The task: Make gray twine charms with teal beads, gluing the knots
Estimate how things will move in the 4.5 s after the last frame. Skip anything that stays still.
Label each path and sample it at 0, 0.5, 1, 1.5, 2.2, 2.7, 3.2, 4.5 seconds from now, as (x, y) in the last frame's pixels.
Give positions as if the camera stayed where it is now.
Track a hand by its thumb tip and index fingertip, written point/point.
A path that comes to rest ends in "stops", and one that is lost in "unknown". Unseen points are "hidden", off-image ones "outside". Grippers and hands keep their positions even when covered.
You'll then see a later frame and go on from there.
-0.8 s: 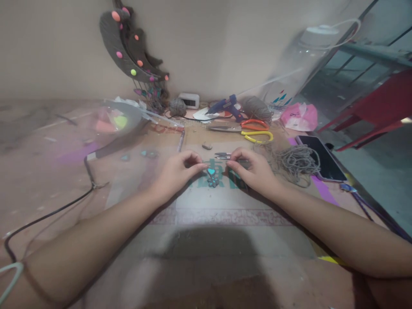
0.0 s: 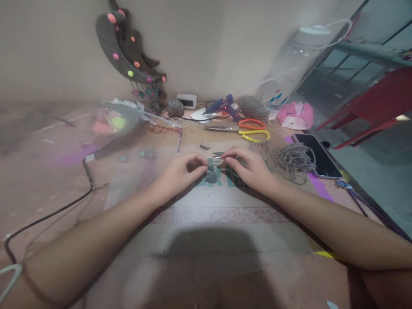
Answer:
teal heart and twine flower charm: (211, 174) (196, 161) (206, 132) (208, 136) (210, 136) (209, 135) (212, 136) (219, 127)
left hand: (206, 167)/(206, 169) (192, 145)/(195, 143) (194, 129)/(209, 140) (214, 158)/(212, 155) (209, 154)/(208, 162) (202, 153)/(201, 162) (210, 160)/(209, 143) (165, 129)/(155, 119)
right hand: (226, 159)/(222, 161) (193, 144)/(192, 145) (204, 112)/(209, 123) (210, 113)/(216, 123) (210, 113)/(217, 122) (210, 101)/(217, 123) (218, 93)/(222, 120) (220, 107)/(226, 117)

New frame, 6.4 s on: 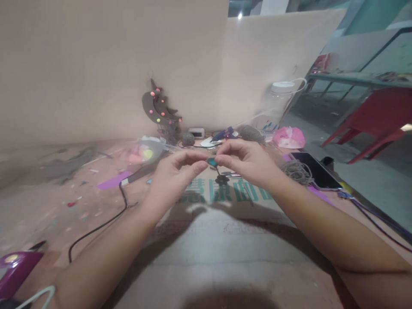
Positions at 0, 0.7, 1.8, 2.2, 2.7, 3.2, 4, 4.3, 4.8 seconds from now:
teal heart and twine flower charm: (217, 170) (215, 174) (212, 174) (214, 175) (220, 162) stops
left hand: (208, 162)/(204, 162) (210, 164)/(203, 166) (208, 163)/(202, 165) (208, 165)/(205, 160) (222, 177)/(220, 172) (222, 176)/(220, 176) (222, 178)/(219, 176) (222, 180)/(218, 181) (222, 179)/(220, 179)
right hand: (211, 158)/(218, 164) (213, 166)/(210, 166) (227, 144)/(230, 155) (211, 162)/(212, 165) (218, 147)/(223, 153) (217, 146)/(224, 153) (220, 147)/(224, 154) stops

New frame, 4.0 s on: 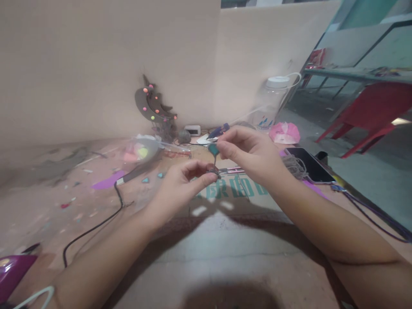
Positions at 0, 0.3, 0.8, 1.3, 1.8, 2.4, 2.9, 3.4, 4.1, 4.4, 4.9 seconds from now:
teal heart and twine flower charm: (214, 160) (214, 161) (215, 160) (214, 152) (198, 179) stops
teal heart bead edged with twine: hidden hidden hidden hidden (161, 175) (161, 175) hidden hidden (219, 206) (223, 207) (218, 201)
left hand: (217, 174)/(215, 173) (217, 177)/(213, 178) (218, 175)/(216, 175) (206, 175)/(204, 172) (159, 169)/(161, 170) (148, 167)/(150, 170) unknown
right hand: (213, 143)/(218, 150) (212, 145)/(219, 152) (214, 144)/(219, 151) (212, 144)/(216, 148) (200, 169)/(201, 174) (224, 167)/(221, 168) (249, 164)/(246, 170) (247, 170)/(241, 172) (241, 172)/(238, 174) (246, 167)/(249, 176) (251, 182)/(235, 182)

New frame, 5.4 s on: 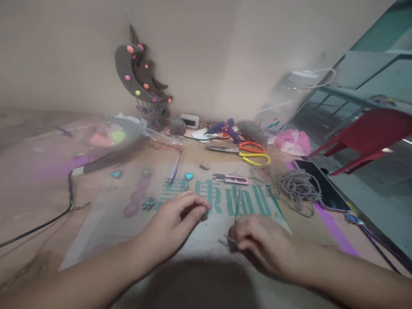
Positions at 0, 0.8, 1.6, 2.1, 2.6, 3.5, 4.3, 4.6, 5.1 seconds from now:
teal heart bead edged with twine: (206, 214) hidden hidden hidden (209, 208) (206, 205) (204, 205) (202, 196) (201, 193)
loose bundle of gray twine: (295, 187) (303, 194) (289, 193) (301, 196) (301, 194) (296, 192) stops
blue hot glue gun: (225, 129) (225, 129) (225, 129) (225, 129) (225, 129) (225, 129) (246, 118) (259, 173) (255, 199)
left hand: (204, 207)/(208, 214) (217, 233)/(219, 239) (211, 220)/(214, 224) (214, 225)/(217, 229) (207, 214)/(214, 204) (205, 206)/(209, 207) (204, 202)/(203, 202) (202, 202)/(203, 193) (200, 196)/(199, 193)
right hand: (236, 242)/(238, 243) (228, 225)/(226, 222) (279, 172)/(288, 179) (219, 219)/(208, 190) (225, 213)/(216, 207) (240, 142)/(241, 134) (236, 136)/(237, 139) (242, 187)/(238, 181) (239, 209)/(238, 203)

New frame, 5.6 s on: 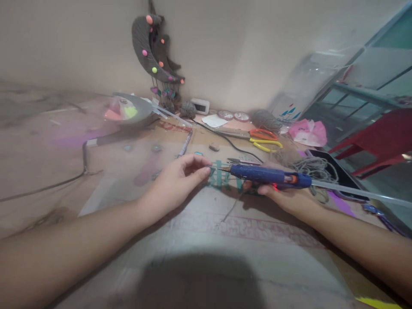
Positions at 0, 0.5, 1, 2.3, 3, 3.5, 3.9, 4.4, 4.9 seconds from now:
teal heart bead edged with twine: (212, 169) (212, 170) (213, 170) (212, 170) (213, 171) (212, 170) (215, 177) stops
blue hot glue gun: (269, 176) (268, 175) (267, 175) (267, 176) (267, 176) (269, 183) (304, 113) (235, 106) (230, 112)
left hand: (211, 169)/(210, 168) (212, 170)/(211, 170) (212, 171)/(211, 171) (211, 172)/(210, 170) (212, 173)/(211, 171) (211, 171)/(210, 170) (215, 177)/(212, 177) (215, 175)/(213, 175) (214, 177)/(216, 175)
right hand: (250, 186)/(251, 186) (250, 182)/(257, 184) (250, 183)/(251, 182) (248, 184)/(249, 179) (249, 183)/(248, 180) (253, 191)/(255, 189) (276, 119)/(269, 128) (231, 113)/(234, 115) (229, 120)/(234, 119)

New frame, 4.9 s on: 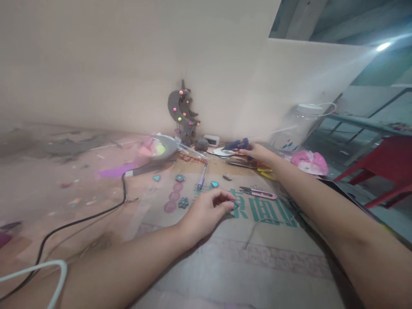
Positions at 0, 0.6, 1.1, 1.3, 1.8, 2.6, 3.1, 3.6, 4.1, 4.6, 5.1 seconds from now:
left hand: (233, 205)/(234, 203) (232, 202)/(231, 199) (232, 203)/(230, 199) (231, 204)/(230, 201) (233, 207)/(233, 205) (234, 207)/(233, 204) (233, 205)/(232, 203) (235, 208)/(235, 206) (236, 209)/(235, 208) (240, 217)/(236, 208) (241, 218)/(236, 212)
right hand: (238, 152)/(241, 151) (253, 257)/(245, 241) (250, 210)/(246, 208) (248, 210)/(246, 214) (244, 207)/(244, 211) (246, 208)/(241, 206) (246, 207)/(246, 211) (243, 209)/(244, 212) (243, 209)/(245, 212) (243, 210)/(244, 213) (243, 212)/(244, 216)

